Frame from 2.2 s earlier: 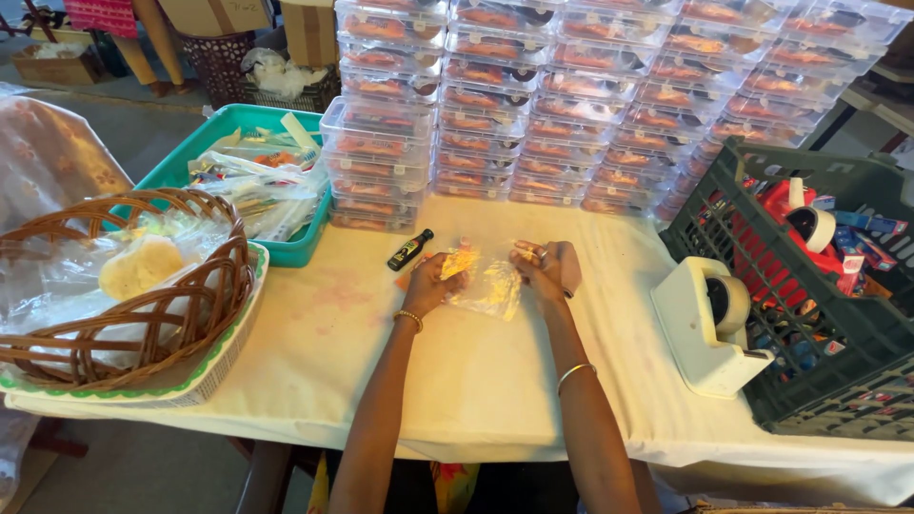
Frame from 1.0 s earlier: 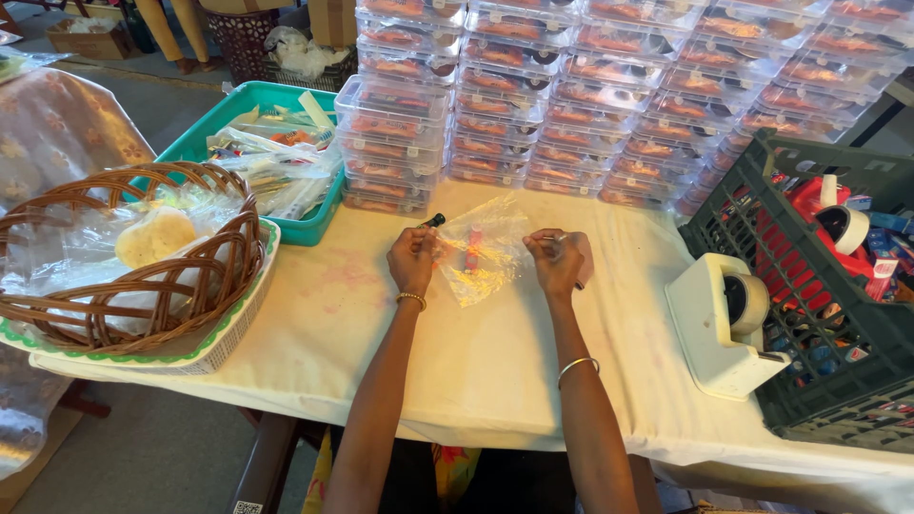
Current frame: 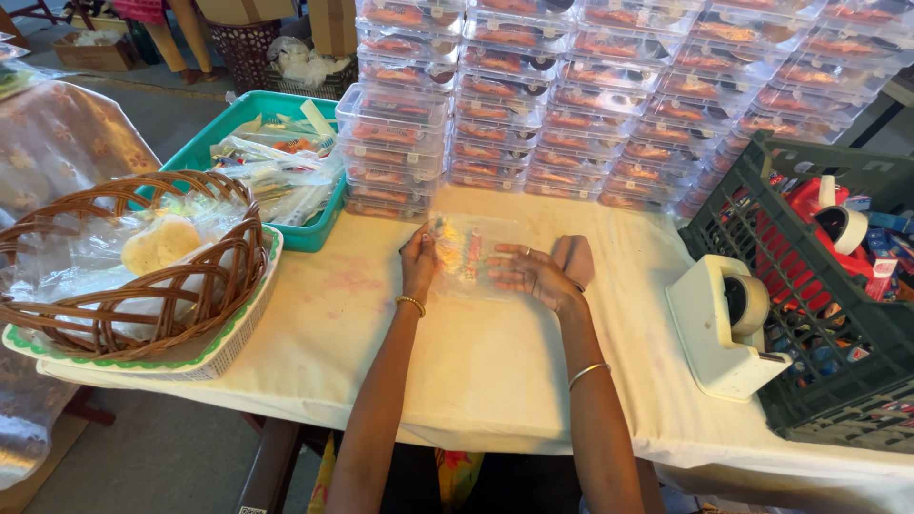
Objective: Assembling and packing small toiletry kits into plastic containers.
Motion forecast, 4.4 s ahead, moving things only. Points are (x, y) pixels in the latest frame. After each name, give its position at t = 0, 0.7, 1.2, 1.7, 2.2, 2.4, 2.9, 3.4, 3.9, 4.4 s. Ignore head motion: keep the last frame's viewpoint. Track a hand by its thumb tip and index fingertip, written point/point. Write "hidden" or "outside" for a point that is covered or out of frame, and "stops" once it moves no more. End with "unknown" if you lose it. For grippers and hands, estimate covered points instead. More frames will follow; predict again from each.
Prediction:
clear plastic bag: (476, 254) (491, 254) (463, 258) (410, 241) (407, 241) (407, 241) (403, 242) (387, 239) (452, 243) (464, 263)
small Colgate toothpaste box: (473, 256) (473, 256) (477, 254) (481, 253) (478, 261) (477, 263) (481, 254) (472, 236) (471, 232) (478, 243)
left hand: (430, 236)/(435, 224) (449, 241)/(451, 218) (438, 247)/(460, 219) (381, 230)/(396, 213) (377, 229)/(393, 214) (378, 228)/(396, 214) (371, 229)/(386, 213) (345, 239)/(369, 221) (439, 240)/(434, 213) (392, 223)/(433, 215)
right hand: (518, 248)/(500, 244) (481, 260)/(477, 220) (452, 275)/(455, 242) (488, 269)/(490, 251) (492, 261)/(499, 250) (487, 266)/(493, 265) (492, 276)/(500, 249) (495, 251)/(507, 237) (492, 248)/(518, 222) (508, 255)/(514, 233)

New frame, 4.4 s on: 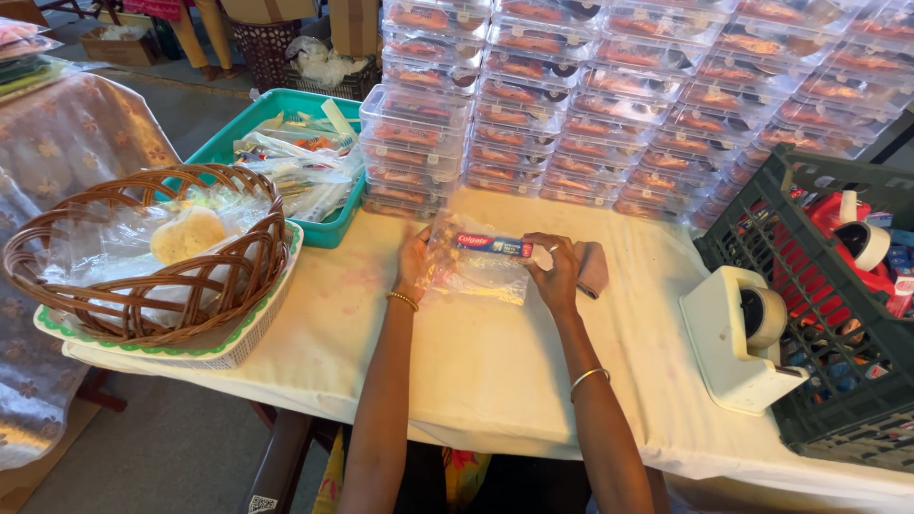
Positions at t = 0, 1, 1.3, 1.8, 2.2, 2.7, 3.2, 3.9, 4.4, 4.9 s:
clear plastic bag: (478, 266) (482, 266) (481, 268) (472, 259) (419, 218) (451, 258) (476, 256) (414, 217) (420, 215) (437, 216)
small Colgate toothpaste box: (494, 246) (482, 236) (482, 239) (459, 227) (387, 204) (441, 232) (456, 228) (386, 214) (392, 211) (406, 211)
small dark bottle with green label: (435, 243) (435, 243) (435, 243) (435, 243) (435, 243) (435, 243) (435, 243) (435, 243) (499, 276) (533, 243)
orange sachet: hidden hidden hidden hidden (443, 264) (487, 262) stops
left hand: (409, 223)/(449, 216) (457, 246)/(456, 229) (459, 248)/(456, 227) (447, 240)/(443, 226) (384, 222)/(395, 207) (434, 236)/(423, 226) (451, 241)/(448, 226) (380, 228)/(389, 225) (387, 228)/(395, 223) (404, 228)/(411, 223)
right hand: (523, 260)/(530, 238) (517, 260)/(524, 244) (515, 254)/(524, 242) (516, 248)/(501, 240) (443, 297)/(445, 274) (494, 268)/(504, 264) (537, 246)/(545, 231) (561, 263)/(553, 252) (496, 279)/(507, 273) (518, 258)/(528, 248)

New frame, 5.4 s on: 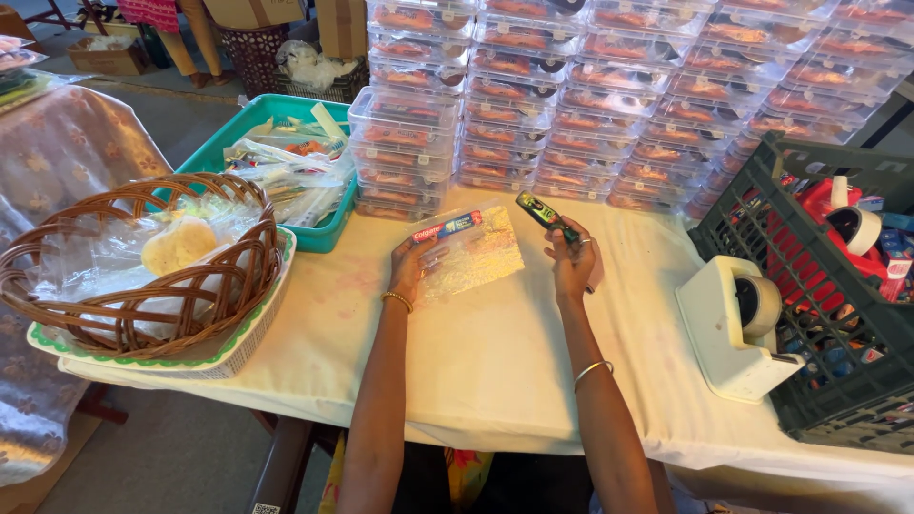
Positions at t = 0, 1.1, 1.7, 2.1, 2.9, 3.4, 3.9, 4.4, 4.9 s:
clear plastic bag: (468, 253) (474, 264) (477, 267) (438, 219) (455, 242) (475, 254) (474, 260) (477, 263) (481, 268)
small Colgate toothpaste box: (446, 228) (460, 235) (465, 239) (409, 205) (433, 218) (452, 227) (462, 235) (468, 238) (475, 244)
small dark bottle with green label: (544, 216) (481, 253) (455, 253) (414, 222) (428, 233) (447, 244) (459, 250) (468, 253) (471, 255)
orange sachet: (475, 263) (475, 263) (475, 263) (475, 263) (481, 264) (522, 232) (497, 262) (489, 271) (472, 277)
left hand: (432, 240)/(433, 235) (443, 241)/(445, 241) (456, 257)/(451, 245) (419, 229)/(411, 219) (436, 241)/(429, 232) (451, 253)/(442, 237) (459, 258)/(449, 242) (461, 257)/(456, 246) (466, 263)/(457, 248)
right hand: (559, 228)/(567, 217) (527, 255)/(520, 241) (505, 258)/(508, 253) (510, 257)/(515, 232) (506, 272)/(522, 258) (564, 233)/(567, 222) (532, 248)/(530, 244) (517, 267)/(520, 260) (507, 280)/(500, 267)

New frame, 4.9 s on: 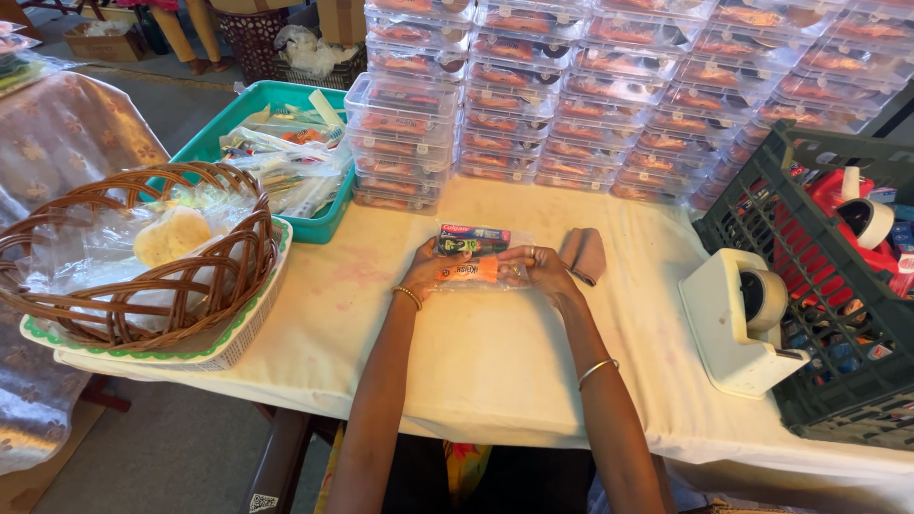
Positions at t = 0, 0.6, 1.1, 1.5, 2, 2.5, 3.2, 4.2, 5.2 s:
clear plastic bag: (481, 258) (494, 262) (512, 247) (499, 246) (501, 248) (502, 246) (493, 244) stops
small Colgate toothpaste box: (476, 234) (511, 246) (540, 241) (526, 245) (520, 251) (521, 251) (515, 249) stops
small dark bottle with green label: (470, 247) (492, 251) (521, 251) (507, 248) (501, 251) (503, 250) (497, 249) stops
orange sachet: (470, 270) (470, 268) (495, 258) (484, 252) (478, 253) (480, 251) (472, 250) stops
left hand: (466, 254)/(457, 238) (460, 250)/(468, 248) (455, 231)/(464, 214) (471, 235)/(476, 228) (473, 223)/(474, 214) (463, 226)/(464, 226) (436, 205)/(446, 208) (452, 213)/(458, 207) (459, 219)/(456, 199)
right hand: (508, 271)/(501, 258) (510, 276)/(522, 217) (520, 244)/(528, 229) (526, 238)/(533, 211) (544, 231)/(548, 221) (548, 233)/(546, 231) (547, 242)/(539, 242) (544, 235)/(537, 238) (530, 234)/(536, 231)

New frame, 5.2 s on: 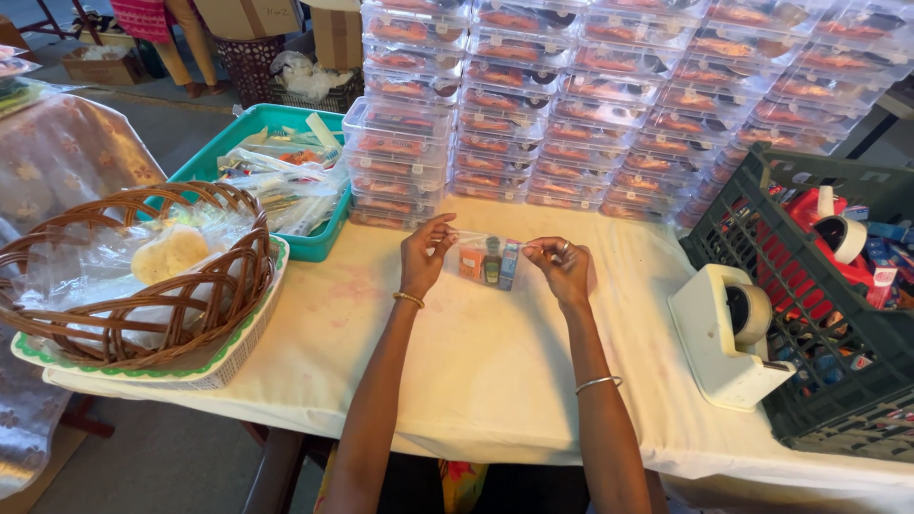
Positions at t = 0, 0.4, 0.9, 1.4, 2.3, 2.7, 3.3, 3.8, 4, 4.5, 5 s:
clear plastic bag: (488, 260) (489, 256) (510, 244) stops
small Colgate toothpaste box: (508, 264) (512, 258) (527, 243) stops
small dark bottle with green label: (491, 263) (493, 256) (518, 241) stops
orange sachet: (470, 263) (472, 253) (495, 242) stops
clear hinged plastic container: hidden hidden hidden hidden outside outside (508, 238) (492, 244) (501, 242) (541, 247) (484, 244)
left hand: (456, 235)/(454, 216) (457, 237)/(459, 233) (466, 273)/(469, 272) (489, 291)/(491, 263) (502, 289)/(501, 260) (488, 281)/(485, 254) (497, 272)/(457, 209) (483, 266)/(447, 213) (485, 275)/(453, 206) (506, 266)/(486, 216) (415, 225)/(442, 233)
right hand: (526, 250)/(531, 247) (527, 255)/(537, 253) (551, 278)/(552, 275) (665, 355)/(667, 343) outside outside (514, 273)/(540, 232) (523, 265)/(521, 249) (550, 244)/(560, 233) (587, 239)/(602, 226) (571, 239)/(582, 252)

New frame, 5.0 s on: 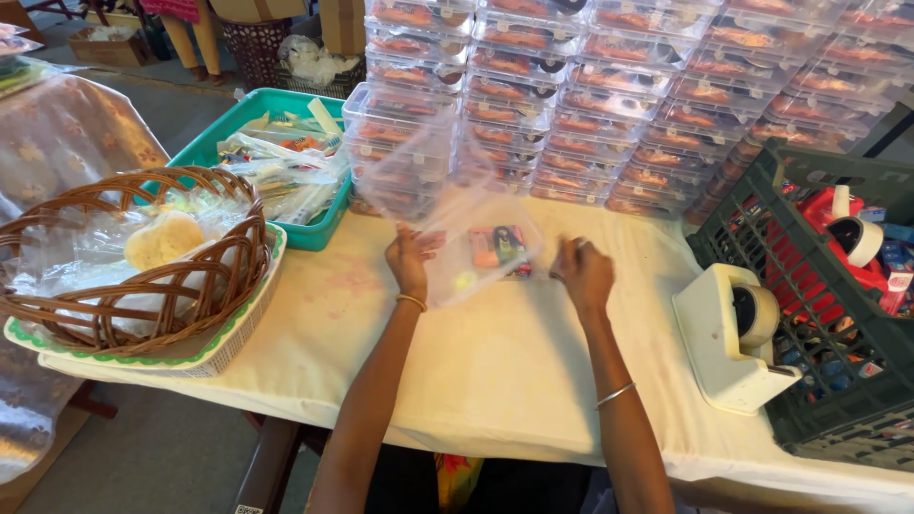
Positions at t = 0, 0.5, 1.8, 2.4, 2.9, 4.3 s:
clear plastic bag: (498, 250) (502, 251) (557, 243) (517, 257) (494, 270) (492, 276)
small Colgate toothpaste box: (520, 248) (518, 248) (559, 227) (512, 233) (490, 248) (497, 260)
small dark bottle with green label: (504, 246) hidden (555, 236) (514, 249) (491, 263) (490, 276)
orange sachet: (483, 250) (487, 250) (550, 251) (514, 272) (490, 286) (489, 294)
clear hinged plastic container: (471, 246) (457, 238) (478, 255) (499, 266) (498, 277) (494, 278)
left hand: (402, 225)/(430, 234) (394, 227)/(424, 235) (418, 225)/(435, 242) (456, 250)/(440, 238) (451, 246)/(443, 228) (480, 290)/(478, 263)
right hand: (560, 244)/(571, 256) (498, 284)/(500, 278) (590, 245)/(586, 246) (561, 248)/(557, 253) (538, 260)/(536, 267) (514, 291)/(516, 259)

